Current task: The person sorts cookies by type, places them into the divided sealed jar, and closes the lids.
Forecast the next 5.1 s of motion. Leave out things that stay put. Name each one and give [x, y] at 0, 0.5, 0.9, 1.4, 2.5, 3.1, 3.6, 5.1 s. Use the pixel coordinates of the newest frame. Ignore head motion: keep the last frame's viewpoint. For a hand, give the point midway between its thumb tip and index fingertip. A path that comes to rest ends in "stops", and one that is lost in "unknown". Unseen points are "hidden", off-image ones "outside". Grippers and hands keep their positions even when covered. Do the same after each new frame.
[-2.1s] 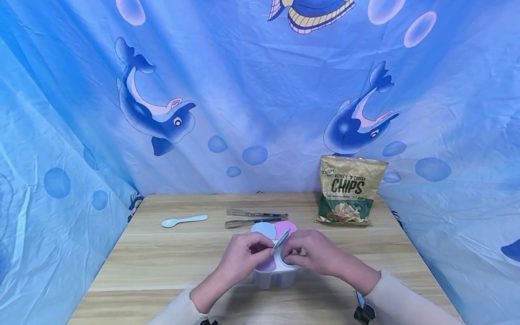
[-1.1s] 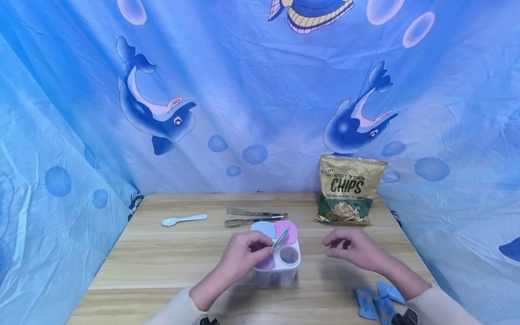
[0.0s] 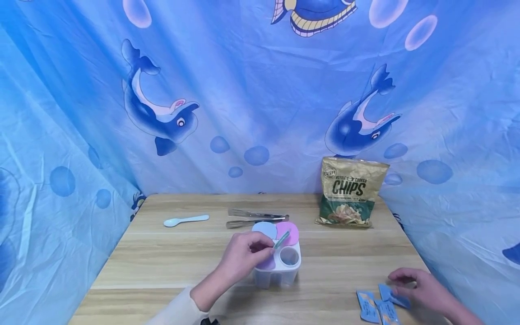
blue cookie packet: [393, 295] [393, 294] [393, 292] [388, 280] [324, 232] [297, 241] [291, 251] [289, 253]
right hand: [389, 288] [387, 293] [387, 292] [381, 275] [324, 230] [300, 242] [294, 251] [284, 253]

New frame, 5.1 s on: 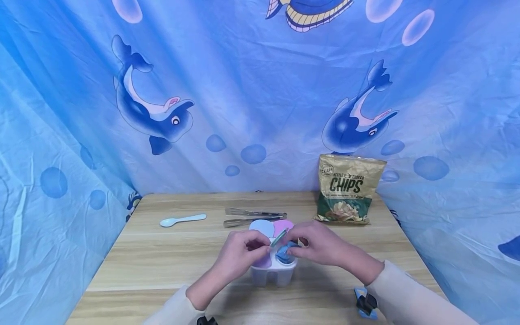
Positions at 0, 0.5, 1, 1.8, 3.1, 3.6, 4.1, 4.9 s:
right hand: [281, 252] [279, 259] [281, 259] [335, 251] [357, 292] [356, 291] [354, 289] [352, 289]

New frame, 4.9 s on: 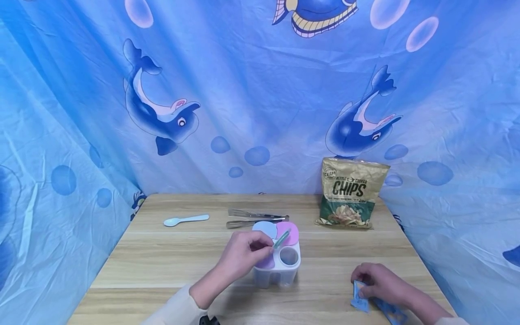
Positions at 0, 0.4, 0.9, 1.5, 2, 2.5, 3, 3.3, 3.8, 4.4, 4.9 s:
blue cookie packet: [360, 296] [351, 278] [327, 251] [296, 245] [287, 254] [287, 258] hidden hidden hidden hidden hidden
right hand: [353, 292] [346, 271] [326, 247] [298, 244] [288, 254] [281, 259] [279, 263] [280, 264] [281, 263] [316, 251] [355, 263]

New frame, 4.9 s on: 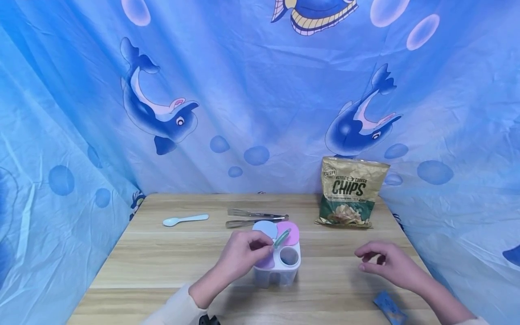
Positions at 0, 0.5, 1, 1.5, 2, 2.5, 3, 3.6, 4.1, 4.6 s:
blue cookie packet: [390, 308] [390, 308] [388, 307] [389, 309] [388, 308] [378, 283] [336, 247] [301, 241] [292, 250] [289, 254]
right hand: [355, 263] [377, 285] [380, 300] [379, 303] [381, 305] [372, 276] [334, 241] [305, 240] [293, 247] [290, 252]

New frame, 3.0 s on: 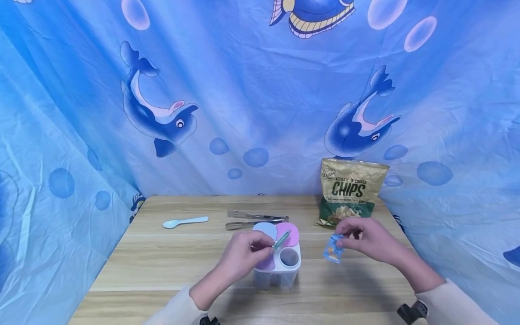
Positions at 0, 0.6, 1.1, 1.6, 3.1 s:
blue cookie packet: [335, 248] [300, 243] [291, 252] [288, 255] hidden
right hand: [334, 243] [305, 241] [293, 249] [290, 254] unknown

